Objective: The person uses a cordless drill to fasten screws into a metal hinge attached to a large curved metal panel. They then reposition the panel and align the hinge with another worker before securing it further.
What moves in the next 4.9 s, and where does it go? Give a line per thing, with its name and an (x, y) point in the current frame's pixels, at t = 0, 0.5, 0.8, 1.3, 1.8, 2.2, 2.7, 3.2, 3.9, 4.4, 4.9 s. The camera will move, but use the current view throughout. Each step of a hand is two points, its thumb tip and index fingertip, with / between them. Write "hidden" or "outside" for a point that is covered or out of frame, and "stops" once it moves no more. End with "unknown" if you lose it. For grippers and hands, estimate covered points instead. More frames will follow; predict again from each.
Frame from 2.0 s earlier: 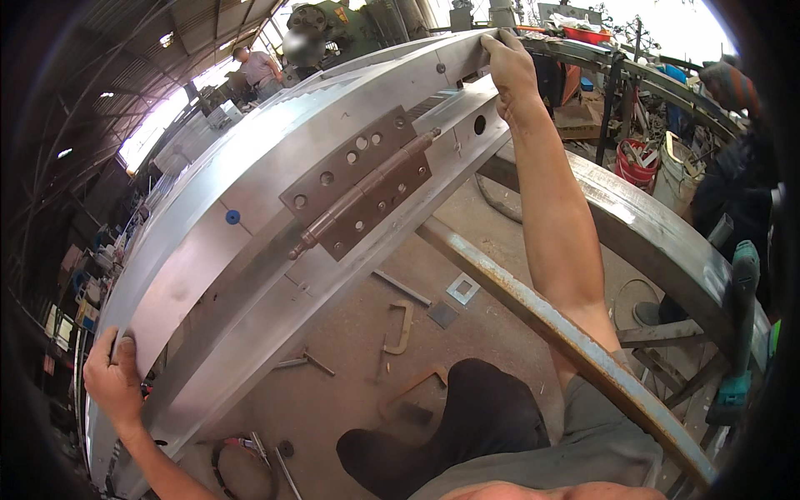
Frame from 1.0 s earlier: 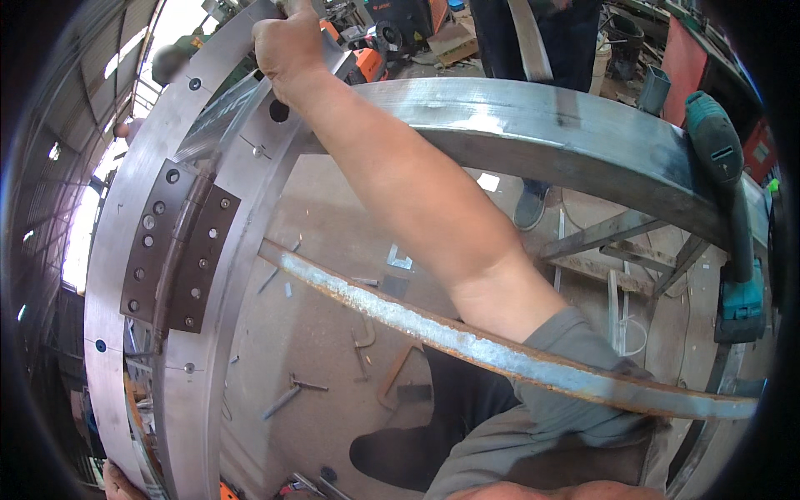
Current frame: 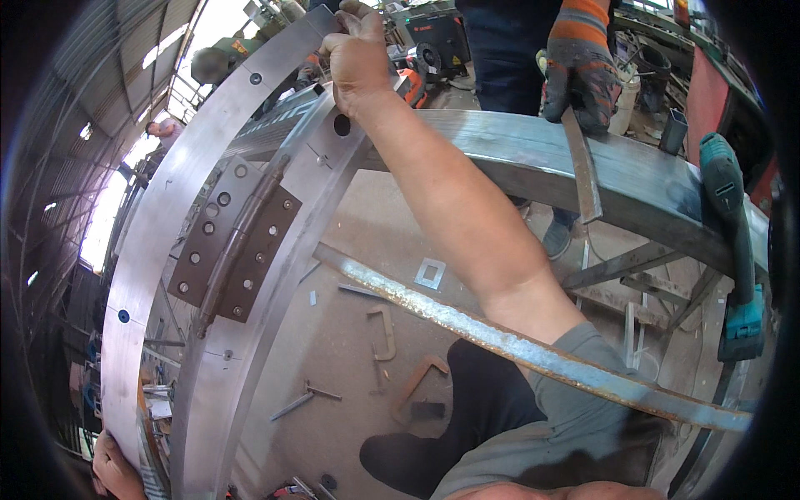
large silver metal door panel: (148, 231) (145, 230) (145, 230) (148, 216) (145, 215) (148, 210) (145, 219) (142, 222) (149, 228) (151, 238) (151, 270)
left hand: (100, 431)/(102, 434) (108, 435)/(110, 445) (105, 434)/(109, 445) (107, 444)/(98, 436) (106, 447)/(108, 453) (100, 454)/(110, 460) (102, 449)/(106, 456) (107, 453)/(106, 454) (111, 454)/(100, 447) (112, 454)/(100, 446) (115, 465)/(110, 456)
right hand: (319, 46)/(337, 5) (325, 41)/(338, 1) (329, 36)/(340, 3) (317, 40)/(337, 1) (320, 36)/outside (321, 36)/outside (323, 39)/outside (322, 37)/outside (331, 37)/(338, 7) (337, 39)/(340, 7) (347, 46)/(340, 5)

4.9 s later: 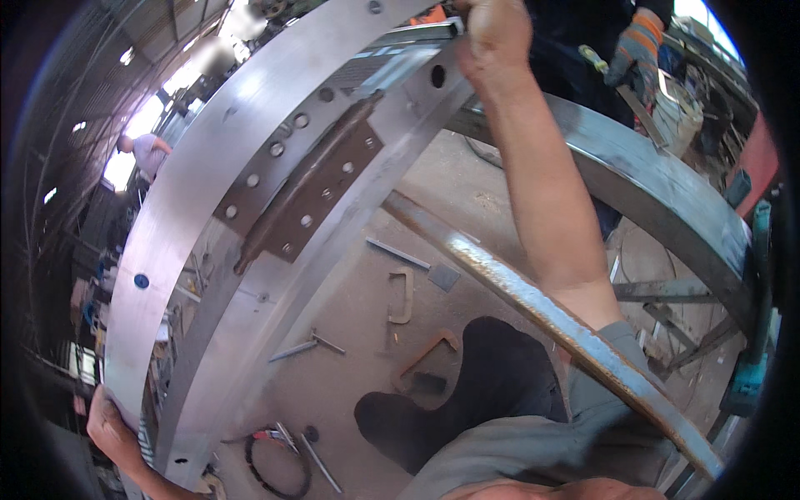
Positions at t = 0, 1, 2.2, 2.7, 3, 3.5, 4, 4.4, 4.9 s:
large silver metal door panel: (190, 187) (196, 171) (205, 179) (212, 199) (201, 209) (204, 215) (172, 205) (197, 223) (163, 214)
brown metal hinge: (304, 175) (304, 175) (304, 175) (304, 175) (304, 175) (304, 175) (304, 175) (322, 188) (318, 182)
left hand: (103, 399)/(99, 386) (98, 398)/(102, 387) (112, 393)/(105, 383) (118, 402)/(111, 389) (116, 403)/(109, 390) (120, 399)/(110, 388) (147, 396)/(112, 380) (215, 298)/(175, 266) (198, 277)/(147, 253)
right hand: (457, 1)/outside (448, 19)/outside outside outside outside outside (427, 62)/(422, 60) (376, 104)/(387, 77) (360, 93)/(371, 79)

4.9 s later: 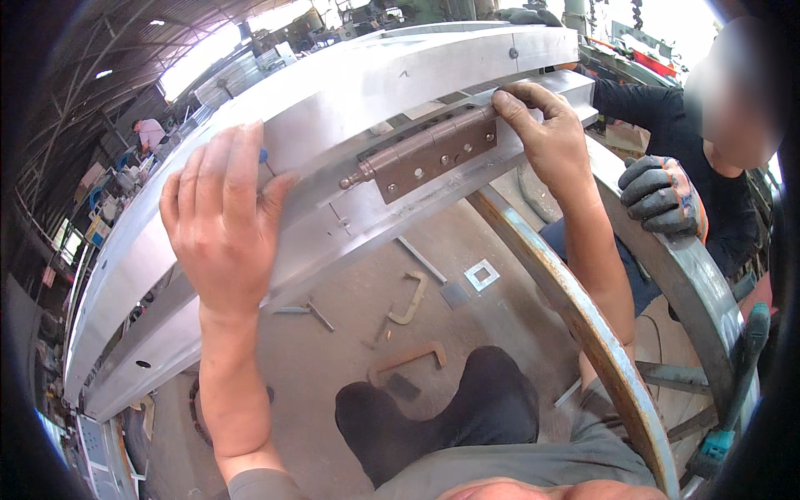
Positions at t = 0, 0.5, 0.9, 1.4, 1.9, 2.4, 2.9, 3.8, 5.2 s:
large silver metal door panel: (294, 100) (280, 102) (286, 103) (288, 106) (290, 98) (314, 103) (339, 112) (346, 85) (312, 95)
brown metal hinge: (431, 150) (430, 154) (429, 153) (431, 138) (434, 136) (431, 148) (438, 150) (423, 136) (426, 134)
left hand: (289, 177)/(258, 124) (287, 171)/(253, 124) (289, 169)/(252, 120) (290, 167)/(254, 119) (287, 152)/(250, 104) (286, 182)/(239, 123) (287, 201)/(248, 149) (377, 123)/(319, 95) (364, 139)/(309, 121)
right hand: (497, 96)/(502, 90) (478, 97)/(480, 104) (479, 101)/(488, 91) (494, 87)/(489, 80) (486, 97)/(489, 75) (497, 114)/(498, 94) (514, 123)/(514, 100) (485, 97)/(492, 80) (562, 60)/(552, 56)

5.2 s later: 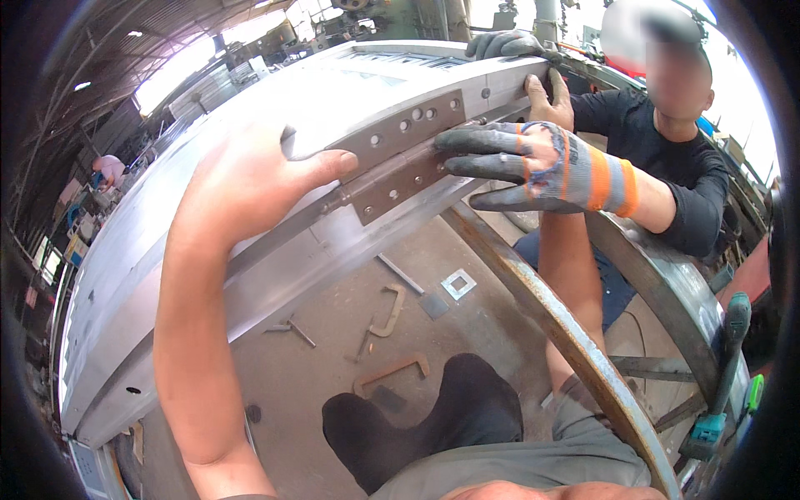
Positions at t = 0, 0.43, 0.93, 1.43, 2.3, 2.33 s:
large silver metal door panel: (288, 119) (317, 98) (361, 84) (337, 86) (282, 122) (280, 123)
left hand: (340, 165)/(285, 146) (330, 160)/(277, 138) (312, 159)/(260, 128) (320, 160)/(274, 126) (312, 181)/(262, 146) (306, 185)/(254, 149)
right hand: (533, 74)/(523, 69) (525, 101)/(548, 78) (520, 104)/(546, 76) (525, 106)/(547, 81) (485, 137)/(477, 97) (486, 138)/(477, 99)

